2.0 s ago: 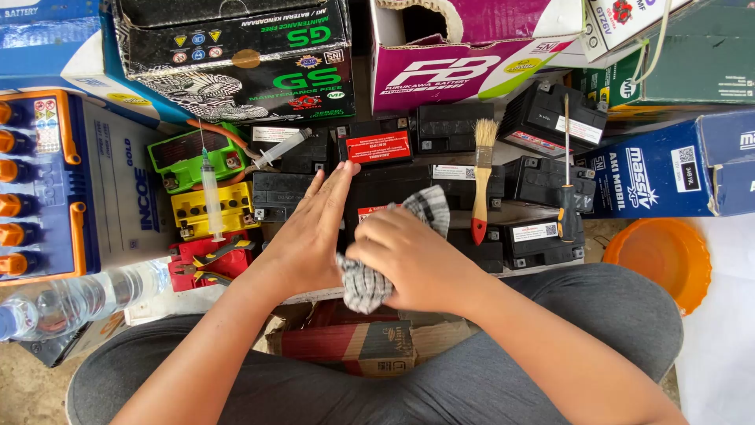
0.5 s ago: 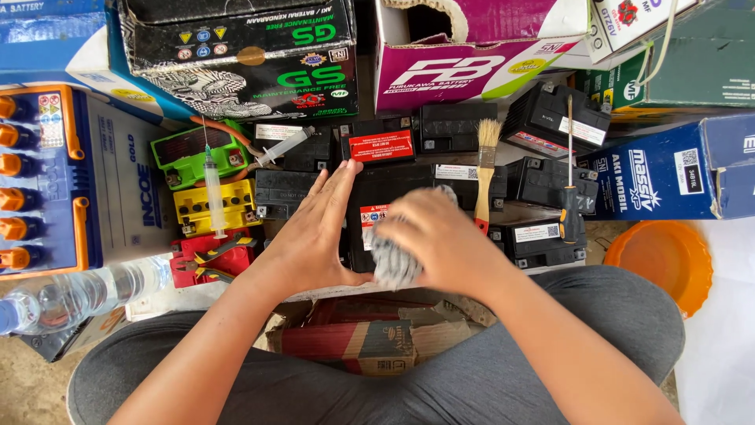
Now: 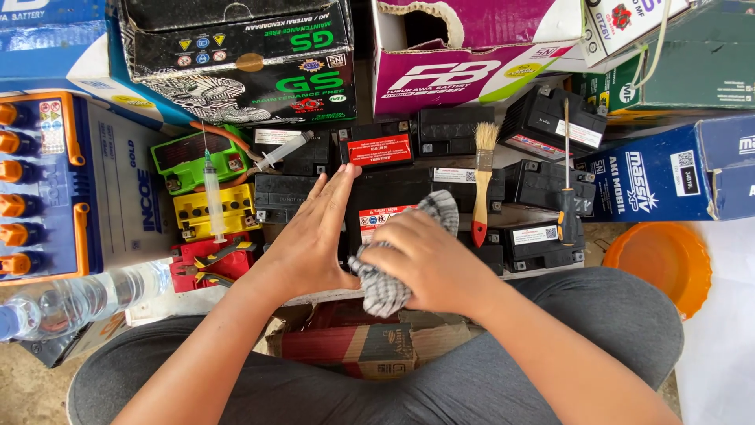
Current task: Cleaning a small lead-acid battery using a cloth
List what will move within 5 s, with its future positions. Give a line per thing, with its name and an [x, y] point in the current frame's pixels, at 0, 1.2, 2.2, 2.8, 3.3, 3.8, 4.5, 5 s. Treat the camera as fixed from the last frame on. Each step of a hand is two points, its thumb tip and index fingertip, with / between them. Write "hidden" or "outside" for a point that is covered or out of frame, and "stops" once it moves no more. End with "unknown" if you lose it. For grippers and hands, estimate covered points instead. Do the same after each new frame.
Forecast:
grey checkered cloth: [389, 274] [387, 243] [396, 208] [389, 250] [374, 269] [358, 240] [393, 217] [437, 196]
small black Yuasa lead-acid battery: [387, 213] [385, 215] [385, 230] [384, 215] [385, 209] [387, 217] stops
left hand: [361, 277]/[349, 165] [375, 286]/[349, 165] [373, 287]/[349, 166] [370, 287]/[349, 167] [366, 273]/[348, 167] [368, 282]/[348, 165] [373, 290]/[352, 165] [395, 296]/[382, 168]
right hand: [393, 287]/[365, 259] [407, 259]/[382, 217] [401, 223]/[395, 180] [395, 273]/[378, 229] [375, 290]/[356, 251] [366, 259]/[352, 211] [402, 238]/[391, 192] [432, 216]/[437, 175]

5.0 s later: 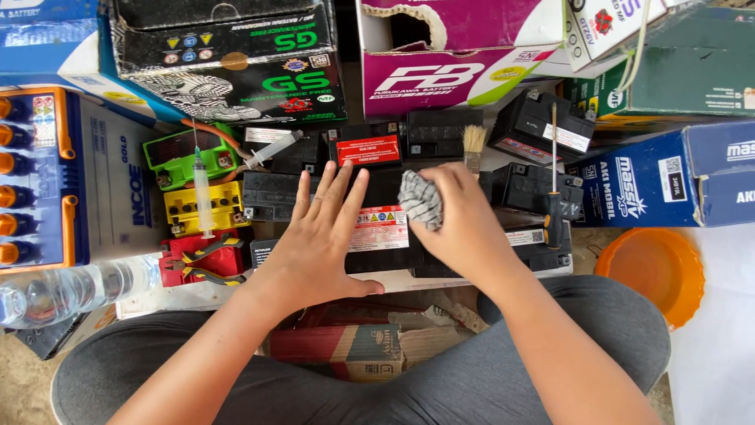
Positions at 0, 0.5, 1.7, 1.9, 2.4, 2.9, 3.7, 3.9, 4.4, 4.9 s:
grey checkered cloth: [420, 199] [472, 219] [416, 243] [413, 286] [375, 291] [361, 280] [383, 323] [373, 264] [370, 305] [351, 188]
small black Yuasa lead-acid battery: [373, 224] [380, 220] [382, 225] [376, 226] [364, 221] [363, 217] [370, 230] [365, 224] [367, 230] [370, 246]
left hand: [378, 298]/[365, 171] [411, 289]/[426, 164] [387, 293]/[348, 163] [380, 291]/[333, 164] [372, 299]/[332, 166] [370, 300]/[338, 173] [372, 302]/[342, 172] [368, 300]/[339, 173] [365, 303]/[337, 172] [372, 299]/[331, 170]
right hand: [415, 219]/[421, 179] [466, 246]/[470, 204] [426, 273]/[394, 215] [409, 304]/[384, 263] [366, 301]/[349, 264] [374, 292]/[344, 250] [368, 332]/[354, 300] [370, 285]/[352, 233] [349, 316]/[350, 266] [353, 183]/[355, 143]

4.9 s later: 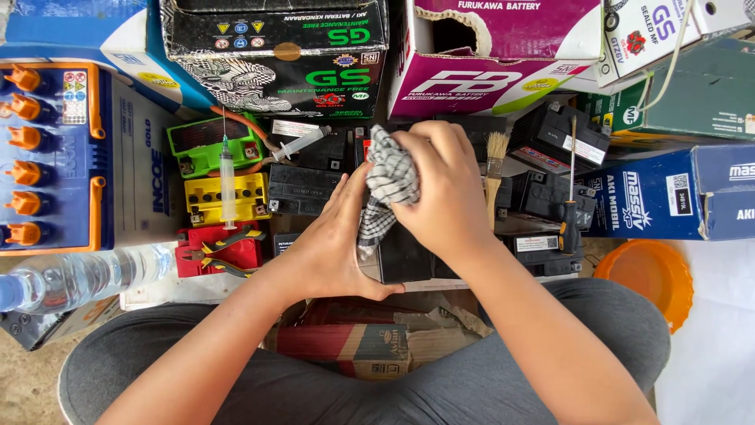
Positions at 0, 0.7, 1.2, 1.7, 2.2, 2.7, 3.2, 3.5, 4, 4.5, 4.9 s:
grey checkered cloth: [389, 181] [385, 204] [409, 295] [394, 211] [406, 240] [414, 297] [376, 195] [382, 294] [391, 201] [419, 247] [382, 251]
small black Yuasa lead-acid battery: [403, 240] [403, 242] [406, 220] [403, 245] [400, 217] [404, 220] [402, 239] [404, 216] [404, 240] [400, 214] [399, 209]
left hand: [401, 293]/[370, 162] [403, 295]/[377, 159] [402, 297]/[380, 165] [401, 295]/[378, 164] [398, 295]/[381, 164] [398, 297]/[379, 163] [400, 295]/[371, 164] [386, 284]/[380, 163] [401, 293]/[377, 160] [399, 293]/[385, 163] [389, 302]/[378, 166]
right hand: [390, 176]/[398, 137] [391, 204]/[393, 159] [392, 309]/[398, 260] [397, 222]/[400, 174] [401, 258]/[410, 201] [402, 306]/[405, 262] [394, 201]/[391, 154] [379, 291]/[383, 255] [394, 203]/[403, 161] [408, 257]/[425, 210] [371, 269]/[378, 213]

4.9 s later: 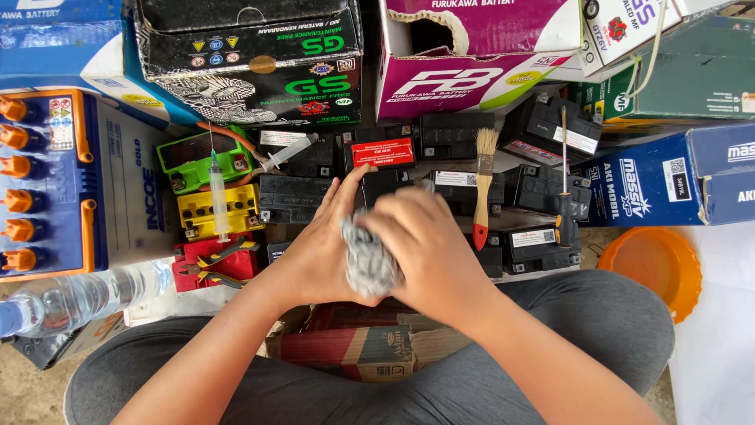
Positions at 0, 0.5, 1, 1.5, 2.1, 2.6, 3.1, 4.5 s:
grey checkered cloth: [370, 256] [387, 206] [409, 295] [371, 265] [385, 204] [382, 234] [402, 197] [420, 223]
small black Yuasa lead-acid battery: [387, 213] [395, 246] [395, 222] [388, 213] [393, 244] [388, 227] [392, 240] [393, 236]
right hand: [361, 275]/[363, 219] [385, 220]/[398, 167] [394, 308]/[391, 262] [376, 282]/[364, 226] [391, 205]/[381, 156] [383, 263]/[376, 208] [404, 199]/[396, 160] [428, 243]/[400, 195]

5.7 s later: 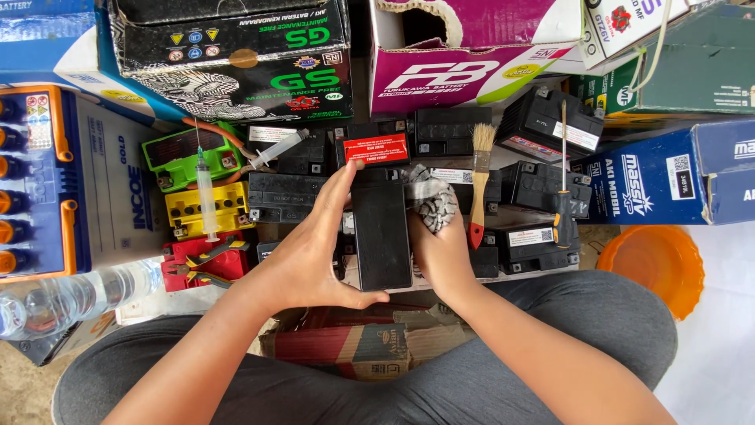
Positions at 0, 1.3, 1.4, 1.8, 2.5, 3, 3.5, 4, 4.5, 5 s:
grey checkered cloth: [432, 198] [421, 209] [410, 211] [383, 245] [394, 216] [395, 206] [411, 199] [432, 201] [443, 196] [452, 192]
small black Yuasa lead-acid battery: [382, 231] [369, 232] [367, 235] [341, 225] [343, 233] [338, 236] [343, 237] [369, 234] [375, 223] [384, 216]
left hand: [383, 301]/[354, 165] [391, 278]/[350, 184] [386, 278]/[346, 183] [375, 282]/[324, 191] [363, 256]/[318, 183] [340, 235]/[299, 169] [334, 240]/[302, 159] [357, 256]/[335, 169] [364, 248]/[333, 147] [382, 250]/[339, 150]
right hand: [415, 212]/[410, 200] [403, 218]/[409, 180] [402, 217]/[404, 181] [367, 265]/[370, 219] [386, 230]/[390, 195] [394, 224]/[396, 187] [389, 214]/[394, 182] [399, 223]/[400, 165] [397, 222]/[411, 162] [413, 211]/[430, 159]

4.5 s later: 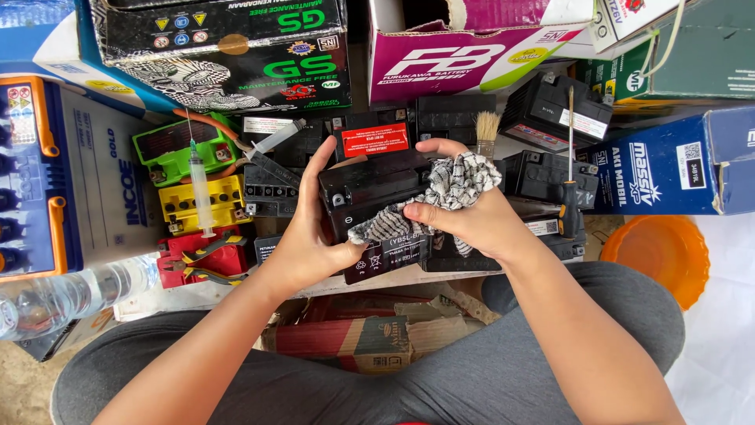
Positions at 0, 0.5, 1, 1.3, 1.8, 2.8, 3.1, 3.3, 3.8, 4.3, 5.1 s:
grey checkered cloth: [448, 189] [457, 184] [458, 180] [457, 181] [441, 187] [398, 215] [399, 215] [397, 216] [386, 220] [394, 208] [383, 218]
small black Yuasa lead-acid battery: [377, 217] [387, 210] [392, 210] [392, 215] [395, 219] [383, 220] stops
left hand: [366, 243]/[333, 138] [385, 245]/[339, 142] [390, 268]/[357, 171] [395, 264]/[371, 180] [388, 278]/[367, 173] [289, 187]/[293, 189] [287, 191]/[289, 193] [290, 193]/[290, 194] [309, 192]/[296, 185] [324, 192]/[332, 163] [346, 225]/[361, 197]
right hand: [401, 216]/[415, 153] [416, 205]/[434, 150] [419, 193]/[438, 148] [421, 196]/[437, 155] [415, 206]/[433, 162] [394, 217]/[385, 190] [395, 218]/[384, 191] [397, 218]/[384, 192] [354, 272]/[364, 189] [399, 243]/[386, 183] [416, 245]/[381, 188]

